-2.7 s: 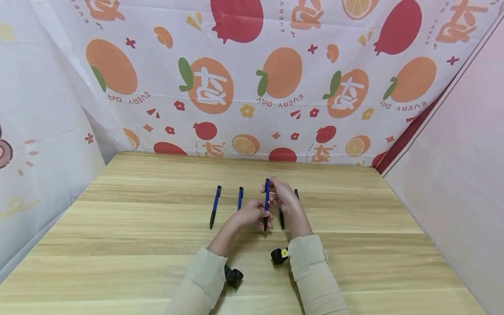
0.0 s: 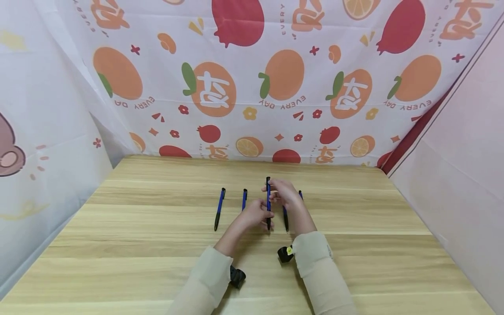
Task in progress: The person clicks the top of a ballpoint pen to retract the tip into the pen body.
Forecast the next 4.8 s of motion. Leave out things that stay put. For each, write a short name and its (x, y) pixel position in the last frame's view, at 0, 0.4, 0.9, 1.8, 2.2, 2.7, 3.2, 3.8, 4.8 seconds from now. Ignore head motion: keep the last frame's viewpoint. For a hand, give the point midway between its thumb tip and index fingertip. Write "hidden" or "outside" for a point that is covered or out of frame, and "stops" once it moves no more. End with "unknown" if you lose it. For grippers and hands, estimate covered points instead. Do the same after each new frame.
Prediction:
blue ballpoint pen with black grip: (285, 212) (285, 212) (285, 212) (285, 212) (285, 212) (285, 212) (286, 211) (286, 207) (287, 201)
left hand: (259, 213) (258, 217) (257, 218) (256, 217) (261, 208) (274, 215) unknown
right hand: (254, 183) (253, 188) (252, 194) (252, 197) (259, 187) (271, 191) (273, 198) (273, 195) (271, 184)

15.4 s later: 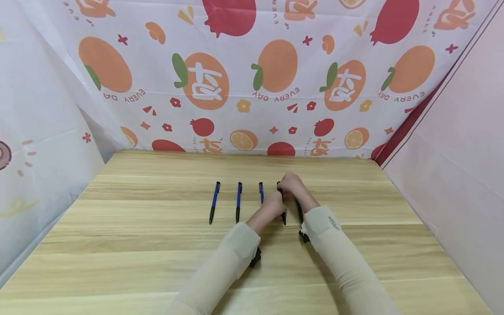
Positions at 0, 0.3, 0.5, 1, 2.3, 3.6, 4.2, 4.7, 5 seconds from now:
blue ballpoint pen with black grip: (298, 205) (298, 205) (298, 205) (298, 205) (298, 195) (282, 194) stops
left hand: (268, 208) (269, 203) (269, 200) (270, 198) (281, 195) (272, 198) stops
right hand: (270, 188) (269, 188) (267, 188) (273, 183) (281, 181) (271, 175) stops

